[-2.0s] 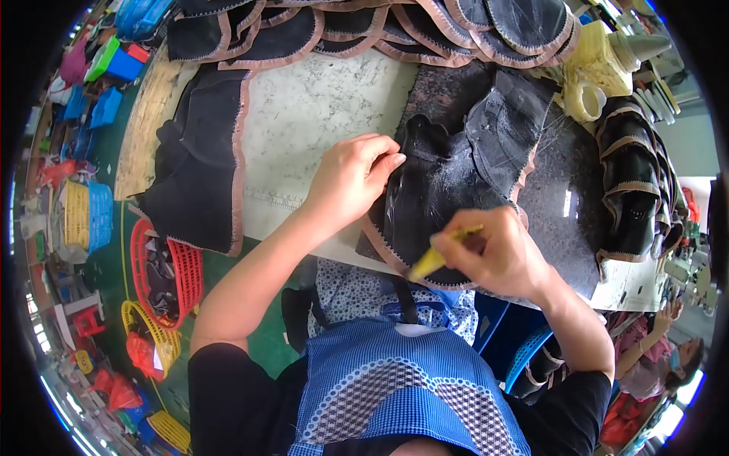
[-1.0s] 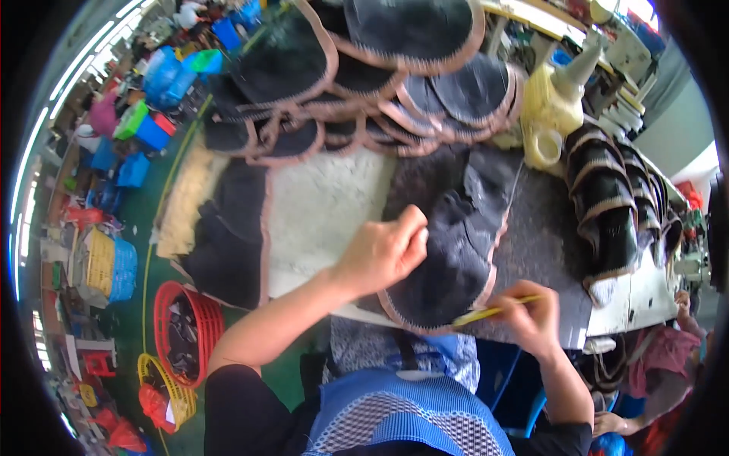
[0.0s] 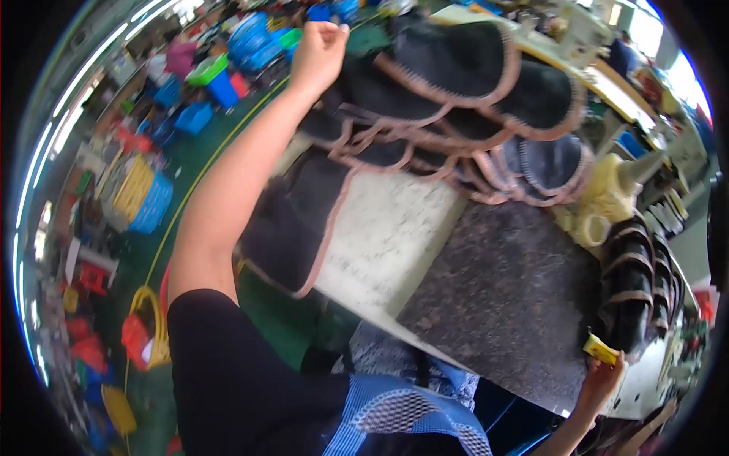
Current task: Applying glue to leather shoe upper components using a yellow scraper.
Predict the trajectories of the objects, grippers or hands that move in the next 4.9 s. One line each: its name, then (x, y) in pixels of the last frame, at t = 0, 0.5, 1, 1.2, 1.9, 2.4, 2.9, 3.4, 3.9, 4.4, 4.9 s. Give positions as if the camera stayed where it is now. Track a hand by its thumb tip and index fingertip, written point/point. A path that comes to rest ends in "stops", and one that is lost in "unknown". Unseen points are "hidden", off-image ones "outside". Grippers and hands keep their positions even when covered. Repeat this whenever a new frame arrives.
yellow glue scraper: (603, 351) (619, 262) (607, 238) (595, 241) (563, 282) (521, 251) (536, 296) (552, 257) (537, 247) (602, 234) (512, 292)
black leather shoe upper with tan trim: (298, 219) (298, 219) (313, 229) (319, 231) (466, 309) (465, 310) (472, 307) (480, 304) (483, 302) (491, 280) (486, 282)
left hand: (348, 36)/(336, 41) (292, 202)/(281, 190) (296, 194)/(286, 190) (304, 201)/(297, 188) (459, 293)/(463, 265) (462, 283)/(459, 273) (464, 286)/(459, 277) (468, 287)/(464, 275) (469, 288)/(466, 275) (475, 233)/(473, 221) (445, 260)/(437, 272)
right hand: (624, 357)/(615, 351) (636, 257)/(628, 254) (622, 233)/(612, 235) (615, 244)/(604, 241) (589, 270)/(573, 268) (526, 248)/(522, 252) (536, 290)/(538, 289) (567, 243)/(557, 248) (550, 233)/(543, 239) (611, 230)/(609, 229) (544, 273)/(532, 273)

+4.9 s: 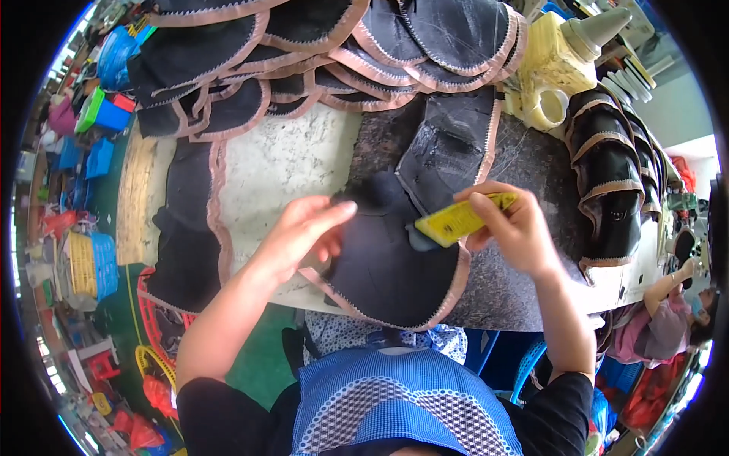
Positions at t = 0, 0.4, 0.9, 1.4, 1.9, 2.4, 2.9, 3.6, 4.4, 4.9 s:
yellow glue scraper: (458, 219) (449, 230) (431, 237) (414, 261) (426, 235) (477, 195) (474, 262) (598, 149) (437, 210) (405, 216)
black leather shoe upper with tan trim: (419, 211) (425, 216) (424, 212) (426, 215) (424, 213) (422, 219) (423, 225) (424, 210) (427, 218) (424, 216)
left hand: (350, 207)/(350, 221) (367, 249)/(367, 240) (365, 256)/(360, 251) (367, 254)/(359, 242) (369, 252)/(358, 257) (364, 252)/(356, 252) (364, 251)/(356, 245) (344, 229)/(339, 216) (351, 215)/(349, 189) (353, 204)/(353, 185)
right hand: (495, 182)/(479, 184) (462, 233)/(451, 224) (434, 255)/(438, 232) (425, 280)/(427, 258) (433, 253)/(436, 232) (486, 185)/(478, 185) (475, 250)/(478, 250) (615, 139)/(601, 137) (452, 198)/(444, 199) (411, 213)/(415, 214)

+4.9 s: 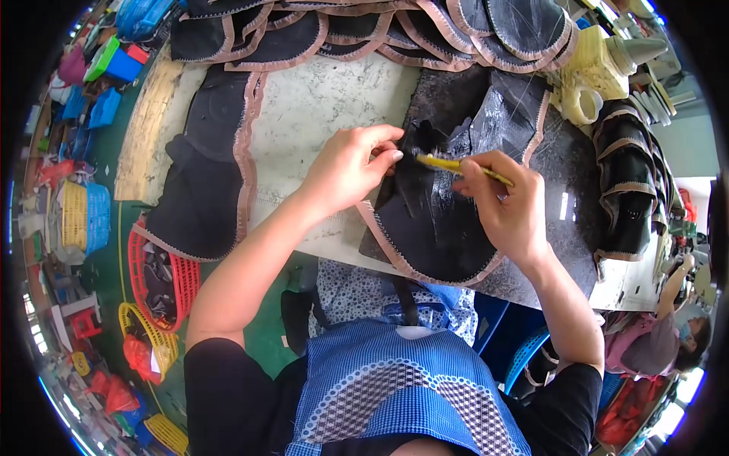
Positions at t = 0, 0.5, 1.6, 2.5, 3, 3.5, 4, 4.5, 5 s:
yellow glue scraper: (458, 168) (466, 154) (487, 246) (494, 203) (573, 230) (604, 272) (608, 253) (610, 238) (610, 218)
black leather shoe upper with tan trim: (461, 180) (458, 179) (460, 178) (459, 183) (470, 174) hidden hidden outside outside
left hand: (395, 154)/(396, 136) (397, 158)/(402, 138) (399, 152)/(403, 129) (405, 193)/(413, 170) (426, 189)/(440, 153) unknown
right hand: (467, 164)/(466, 168) (481, 143)/(470, 146) (486, 237)/(494, 236) (543, 192)/(503, 179) (605, 242)/(590, 223) (620, 290)/(617, 272) (628, 268)/(619, 249) (633, 250)/(632, 230) (637, 225)/(628, 205)

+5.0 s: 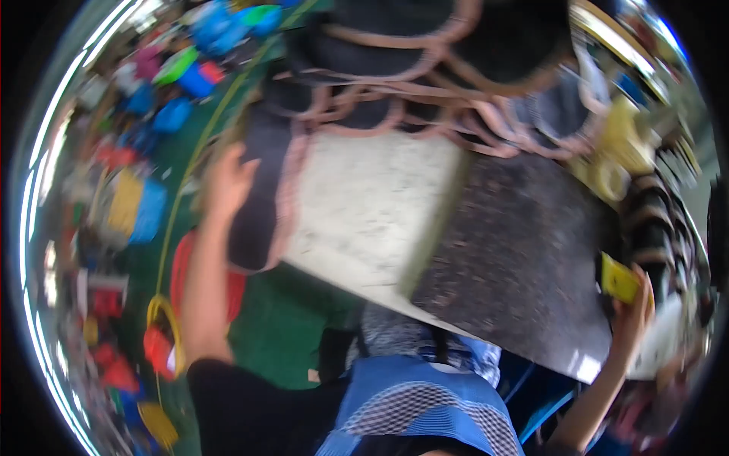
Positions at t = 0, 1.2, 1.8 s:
yellow glue scraper: (621, 280) (526, 201) (513, 205)
black leather shoe upper with tan trim: (264, 188) (466, 263) (469, 265)
left hand: (252, 164)/(238, 152) (448, 247)/(445, 230) (447, 251)/(447, 232)
right hand: (645, 284)/(639, 266) (541, 186)/(533, 187) (511, 206)/(513, 198)

